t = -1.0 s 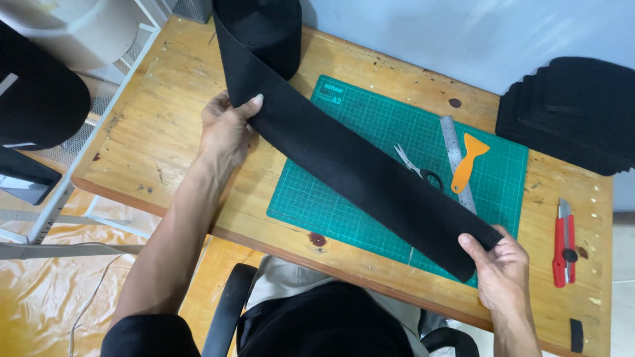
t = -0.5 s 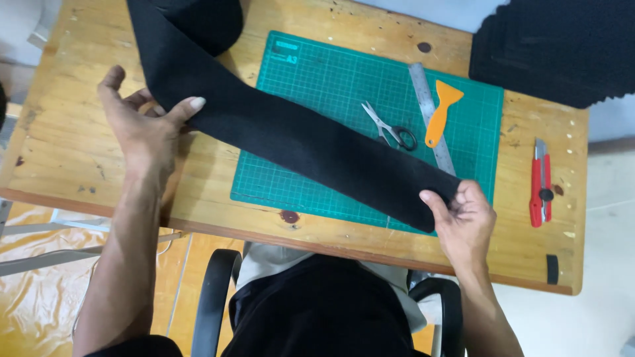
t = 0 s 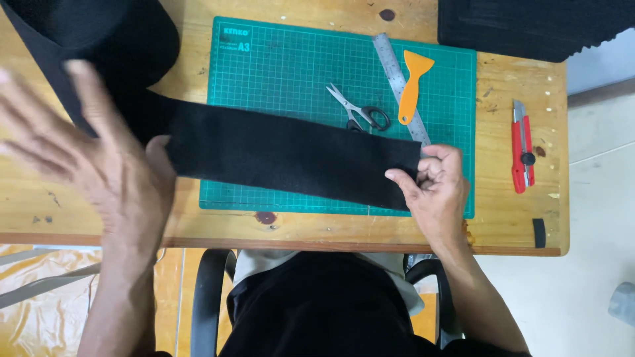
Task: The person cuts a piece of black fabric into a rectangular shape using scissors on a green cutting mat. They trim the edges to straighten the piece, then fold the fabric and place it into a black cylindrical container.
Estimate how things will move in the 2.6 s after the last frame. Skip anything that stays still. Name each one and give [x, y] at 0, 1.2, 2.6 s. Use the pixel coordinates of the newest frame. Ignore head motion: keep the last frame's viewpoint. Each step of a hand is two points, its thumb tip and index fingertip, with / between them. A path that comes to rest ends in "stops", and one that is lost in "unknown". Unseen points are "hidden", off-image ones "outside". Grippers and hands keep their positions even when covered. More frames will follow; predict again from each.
black fabric strip unrolling from a roll: [263, 149] [241, 147] [333, 150]
orange plastic scraper: [412, 84] [432, 50] [463, 66]
steel ruler: [400, 91] [425, 27] [473, 103]
left hand: [182, 142]/[88, 76] [342, 197]/[351, 144] [432, 198]/[456, 162]
right hand: [388, 173]/[425, 155] [419, 94]/[422, 68] [469, 191]/[469, 180]

